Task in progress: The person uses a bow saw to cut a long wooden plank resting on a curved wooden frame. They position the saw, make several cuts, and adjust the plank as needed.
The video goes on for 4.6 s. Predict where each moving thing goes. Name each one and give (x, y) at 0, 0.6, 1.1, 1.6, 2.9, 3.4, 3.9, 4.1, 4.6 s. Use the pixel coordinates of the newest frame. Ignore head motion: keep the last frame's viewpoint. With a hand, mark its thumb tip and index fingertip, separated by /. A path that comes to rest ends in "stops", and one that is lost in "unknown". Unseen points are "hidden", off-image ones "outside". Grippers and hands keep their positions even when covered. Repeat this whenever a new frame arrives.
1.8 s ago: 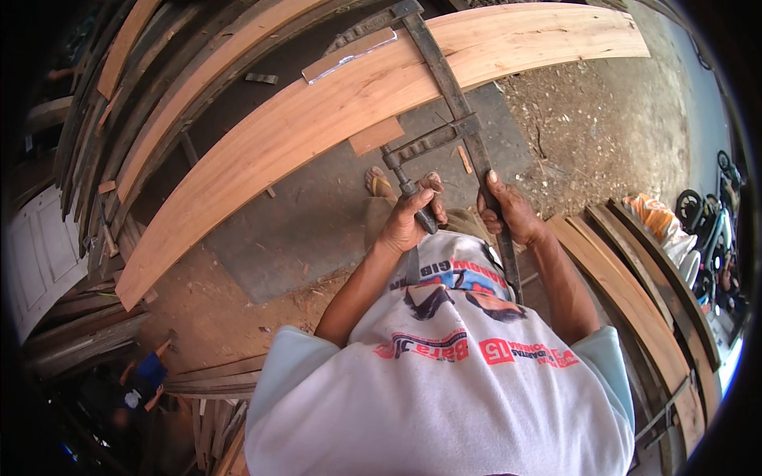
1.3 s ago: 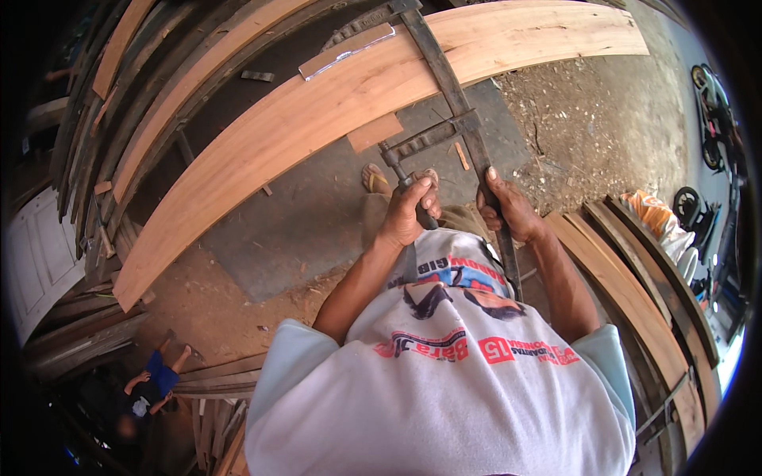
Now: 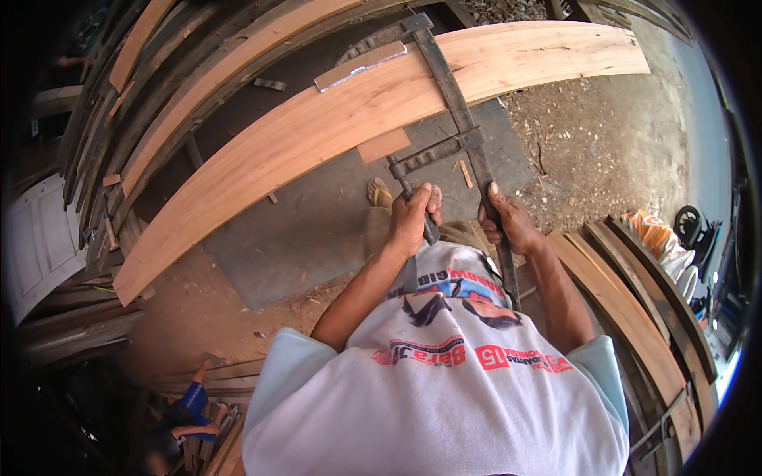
left hand: (429, 185)/(434, 193) (421, 176)/(431, 187) (414, 184)/(411, 195) (351, 69)/(343, 65) (418, 12)/(399, 22) (417, 11)/(408, 30) (422, 15)/(411, 25) stops
right hand: (494, 183)/(484, 221) (493, 184)/(482, 220) (491, 182)/(480, 218) (496, 187)/(484, 220) (484, 187)/(483, 208) (410, 224)/(430, 207) (409, 218)/(424, 214) (411, 217)/(429, 216) (405, 225)/(416, 220)

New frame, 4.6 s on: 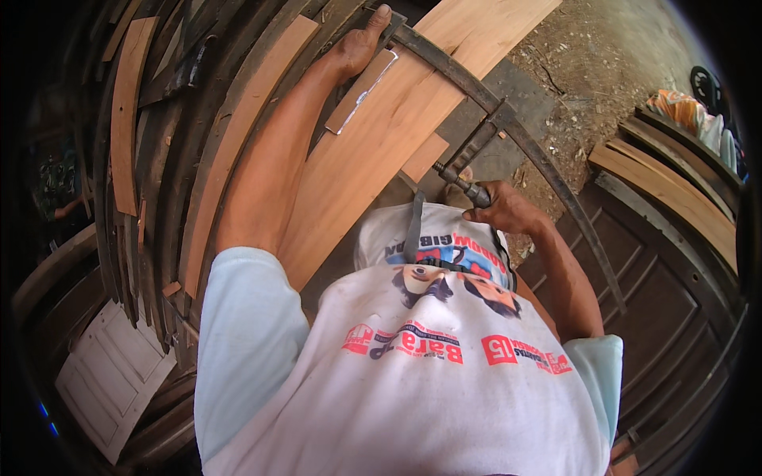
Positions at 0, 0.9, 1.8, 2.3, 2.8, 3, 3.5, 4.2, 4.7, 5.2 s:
long dark metal bar clamp: (500, 113) (499, 105) (498, 103) (500, 103) (501, 105) (507, 107) (507, 106) (510, 108) (512, 110) (520, 111)
left hand: (386, 10)/(372, 25) (419, 162)/(425, 144) (421, 156)/(425, 137) (419, 156)/(423, 135) (419, 157)/(424, 135) (422, 159)/(428, 138) (421, 160)/(428, 138) (424, 162)/(429, 138) (424, 161)/(431, 140) (432, 169)/(442, 140)
right hand: (469, 215)/(476, 204) (466, 209)/(481, 204) (468, 209)/(479, 204) (466, 205)/(482, 194) (470, 205)/(486, 196) (474, 210)/(483, 200) (473, 203)/(486, 191) (475, 203)/(488, 193) (473, 204)/(487, 196) (481, 214)/(485, 205)

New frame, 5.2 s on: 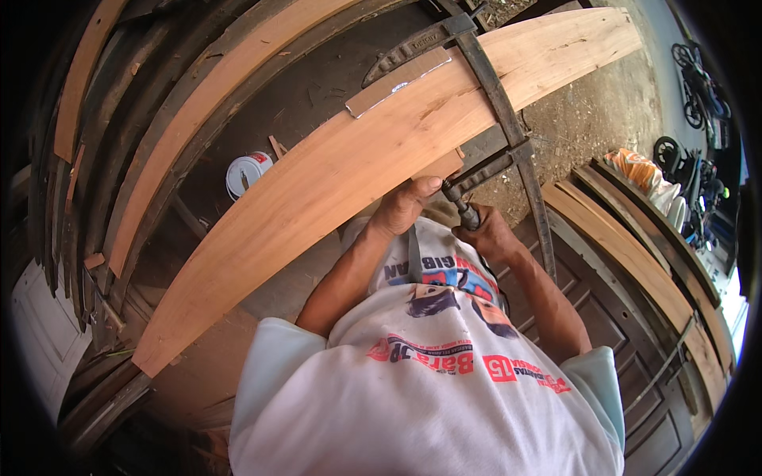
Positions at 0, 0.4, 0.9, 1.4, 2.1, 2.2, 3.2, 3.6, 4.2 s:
long dark metal bar clamp: (519, 146) (515, 143) (526, 144) (516, 142) (514, 146) (516, 146) (507, 134) (502, 137) (509, 145)
left hand: (434, 181)/(445, 154) (430, 169)/(438, 149) (440, 183)/(450, 157) (430, 166)/(435, 144) (466, 198)/(476, 206) (469, 201)/(478, 206) (467, 183)/(469, 197) (411, 206)/(394, 195) (303, 139)/(283, 162)
right hand: (456, 234)/(460, 225) (454, 221)/(469, 214) (461, 229)/(472, 225) (452, 217)/(466, 210) (452, 230)/(454, 212) (452, 230)/(454, 211) (459, 242)/(448, 223) (447, 233)/(452, 233) (451, 223)/(463, 221)

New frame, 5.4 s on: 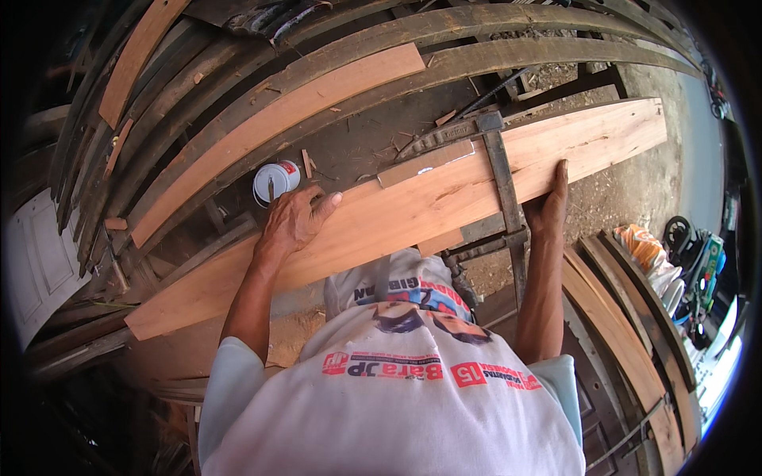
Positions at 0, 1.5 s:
long dark metal bar clamp: (514, 231) (506, 165)
long light wooden plank with glued blocks: (419, 207) (392, 198)
left hand: (338, 196)/(317, 197) (308, 237)/(281, 215)
right hand: (564, 159)/(540, 148) (578, 152)/(560, 145)

